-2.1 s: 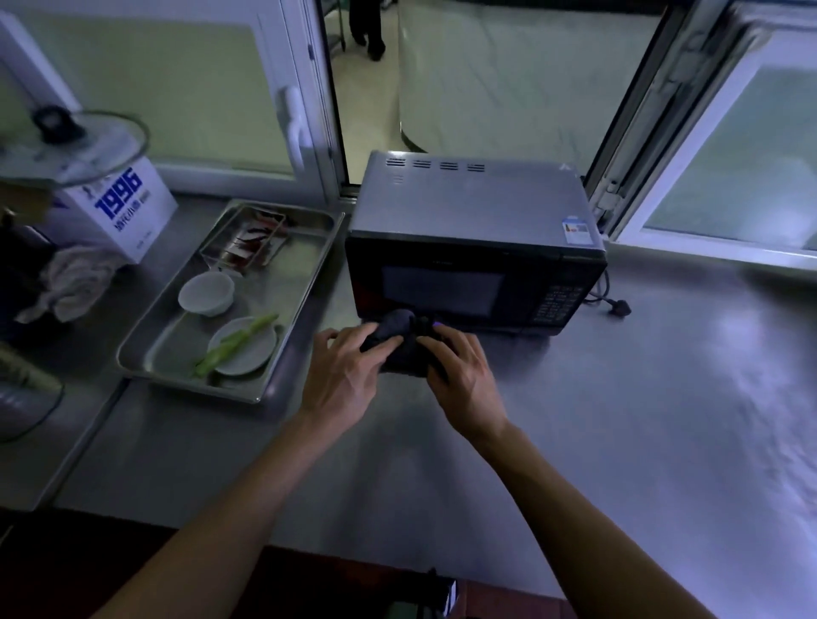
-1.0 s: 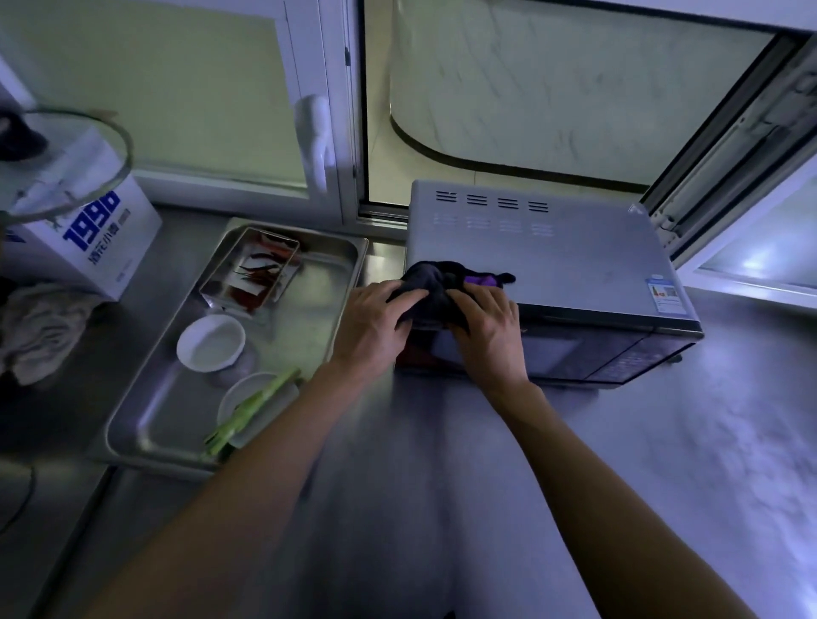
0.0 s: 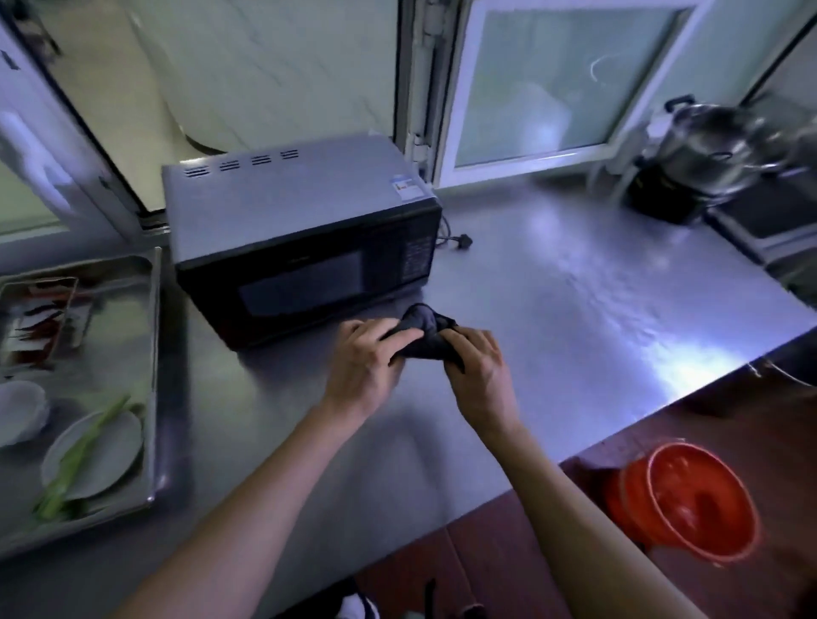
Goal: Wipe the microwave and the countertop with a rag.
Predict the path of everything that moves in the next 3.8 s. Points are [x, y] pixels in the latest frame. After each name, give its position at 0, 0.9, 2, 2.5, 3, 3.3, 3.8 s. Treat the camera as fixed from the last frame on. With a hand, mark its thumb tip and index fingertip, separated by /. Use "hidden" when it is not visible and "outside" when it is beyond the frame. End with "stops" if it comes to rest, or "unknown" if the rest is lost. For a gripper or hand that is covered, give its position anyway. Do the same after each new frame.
dark gray and purple rag: [424, 334] [662, 392] [716, 337] [726, 325] [732, 325] [747, 335] [747, 335]
left hand: [399, 354]/[415, 330] [685, 398]/[719, 387] [755, 319]/[772, 309] [772, 314]/[778, 299] [777, 321]/[769, 301] [750, 312]/[740, 300] [680, 303]/[664, 292]
right hand: [453, 361]/[446, 335] [740, 431]/[742, 401] [795, 337]/[789, 317] [806, 319]/[791, 304] [800, 322]/[782, 303] [779, 307]/[767, 296] [709, 297]/[693, 282]

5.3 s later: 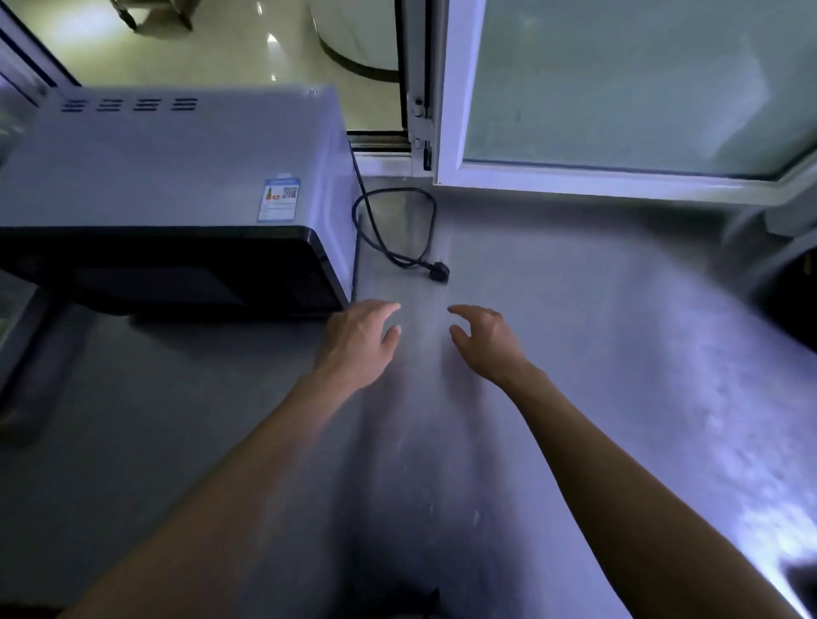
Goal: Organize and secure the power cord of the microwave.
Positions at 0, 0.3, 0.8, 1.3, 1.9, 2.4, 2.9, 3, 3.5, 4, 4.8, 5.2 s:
black microwave power cord: [398, 231] [398, 231] [393, 229] [402, 253] [429, 276] [386, 267] [363, 263] [375, 252] [439, 170] [508, 152] [493, 178] [443, 168]
left hand: [395, 325]/[393, 304] [394, 299]/[393, 280] [391, 300]/[391, 283] [392, 311]/[386, 299] [427, 294]/[438, 294] [348, 299]/[369, 295] [277, 318]/[301, 313] [280, 316]/[303, 312] [372, 234]/[386, 251] [455, 205]/[452, 175] [416, 154]/[401, 167] [395, 181]/[398, 176]
right hand: [456, 327]/[453, 308] [436, 293]/[429, 272] [421, 274]/[410, 260] [449, 312]/[441, 307] [461, 387]/[454, 376] [449, 280]/[465, 224] [437, 256]/[430, 252] [448, 248]/[441, 245] [553, 148]/[537, 133] [659, 98]/[632, 85] [576, 236]/[573, 241] [459, 200]/[465, 134]

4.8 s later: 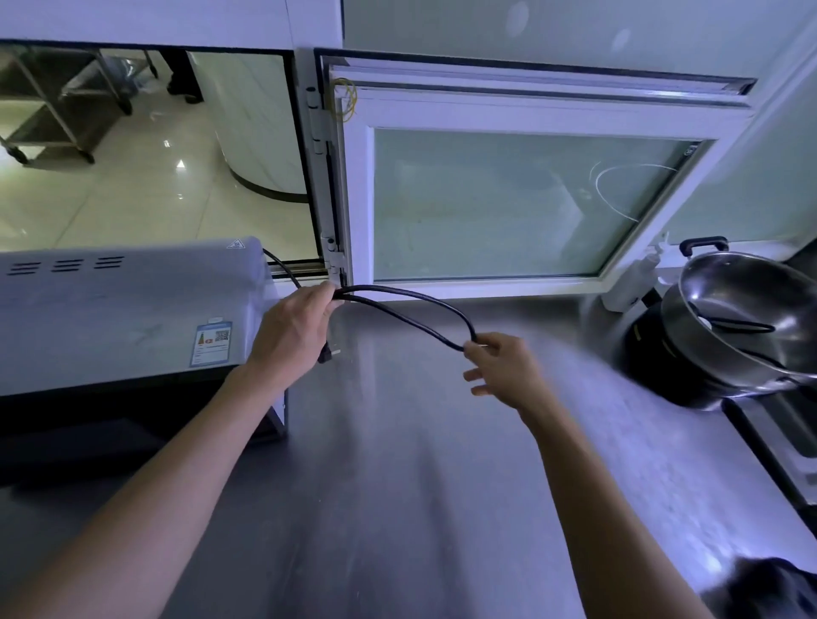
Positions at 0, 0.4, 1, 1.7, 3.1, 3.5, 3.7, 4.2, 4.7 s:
black microwave power cord: [398, 306] [357, 302] [355, 296] [342, 276] [306, 275] [327, 258] [338, 242] [306, 222] [292, 161]
left hand: [335, 299]/[323, 308] [319, 317]/[321, 315] [327, 302]/[332, 283] [336, 299]/[336, 294] [307, 288]/[298, 306] [314, 269]/[310, 294] [321, 261]/[317, 282] [293, 238]/[286, 266] [280, 179]/[277, 206]
right hand: [467, 345]/[467, 346] [374, 329]/[371, 280] [382, 304]/[378, 316] [369, 265]/[358, 272] [324, 242]/[336, 274] [360, 227]/[360, 249] [369, 218]/[364, 230] [344, 176]/[348, 182] [345, 91]/[341, 106]

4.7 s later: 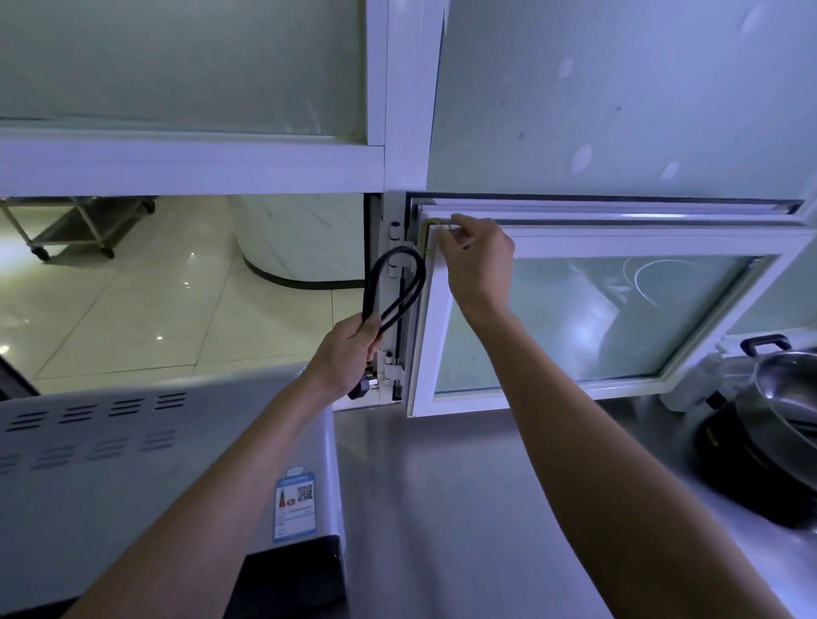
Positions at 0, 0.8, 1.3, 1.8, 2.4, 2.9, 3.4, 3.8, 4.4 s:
black microwave power cord: [388, 299] [373, 327] [387, 368] [395, 380] [397, 382] [408, 379] [413, 379] stops
yellow rubber band: [431, 230] [434, 268] [461, 351] [467, 353] [455, 371] [430, 359] [421, 359] [418, 356] [413, 368]
left hand: [374, 315]/[372, 344] [359, 346]/[359, 378] [376, 381]/[372, 416] [382, 395]/[377, 427] [382, 397]/[378, 428] [394, 396]/[398, 416] [394, 393]/[397, 420] [397, 392]/[390, 417] [403, 412]/[409, 402]
right hand: [445, 234]/[441, 247] [444, 259]/[441, 268] [466, 348]/[467, 361] [476, 357]/[472, 364] [460, 385]/[452, 361] [428, 375]/[431, 338] [414, 375]/[426, 347] [411, 368]/[418, 352] [404, 374]/[422, 364]

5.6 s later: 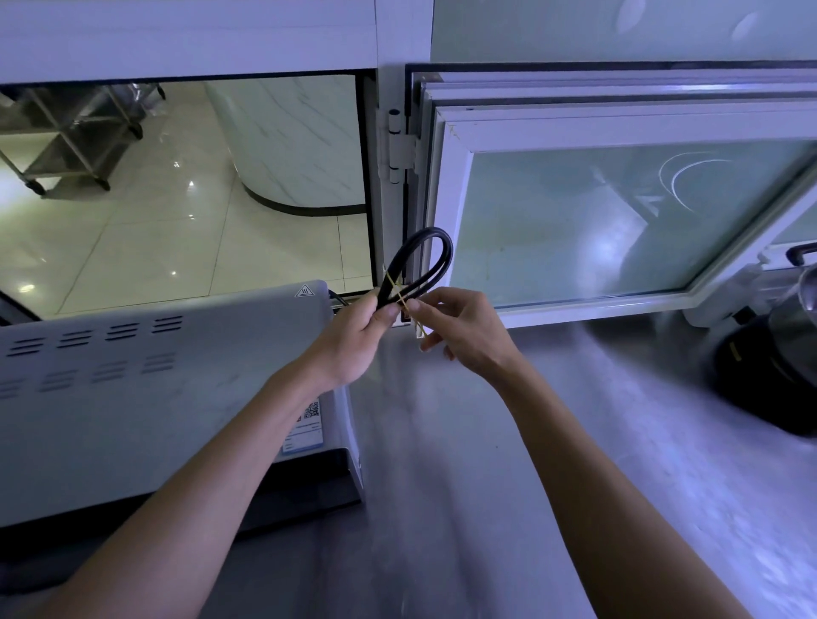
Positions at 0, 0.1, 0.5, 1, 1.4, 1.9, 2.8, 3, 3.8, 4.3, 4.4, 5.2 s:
black microwave power cord: [412, 272] [414, 274] [401, 267] [399, 267] [398, 268] [393, 275] [412, 297] [423, 313] [433, 341] [438, 337] [438, 333] [443, 348]
yellow rubber band: [398, 292] [399, 293] [389, 291] [394, 311] [398, 323] [406, 335] [439, 332] [446, 335] [428, 337] [419, 339] [416, 337] [423, 349]
left hand: [398, 300]/[414, 314] [398, 300]/[416, 312] [386, 296]/[379, 319] [387, 296]/[374, 319] [386, 297]/[373, 321] [382, 305]/[374, 326] [394, 324]/[397, 343] [398, 335]/[395, 351] [420, 342]/[407, 353] [419, 340]/[408, 353] [416, 342]/[407, 355] [423, 350]/[411, 356]
right hand: [408, 299]/[414, 317] [409, 304]/[410, 318] [416, 321]/[402, 326] [435, 339]/[419, 344] [438, 369]/[419, 360] [425, 358]/[407, 363] [464, 288]/[433, 296] [467, 277]/[436, 296] [437, 317]/[444, 337] [461, 315]/[457, 322] [454, 311]/[457, 323] [464, 341]/[470, 350]

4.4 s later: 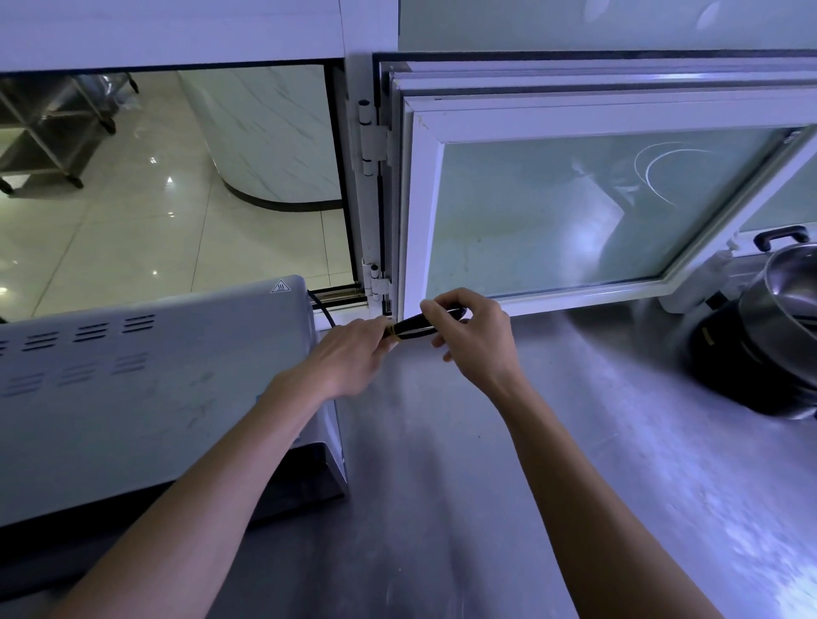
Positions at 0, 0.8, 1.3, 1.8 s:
black microwave power cord: [414, 325] [420, 340] [423, 368] [412, 365]
yellow rubber band: [392, 329] [399, 341] [412, 369] [401, 366]
left hand: [393, 334]/[384, 348] [401, 343]/[389, 349] [404, 380]/[405, 366] [396, 383]/[394, 365]
right hand: [429, 302]/[431, 314] [439, 332]/[446, 341] [443, 380]/[450, 366] [441, 376]/[440, 355]

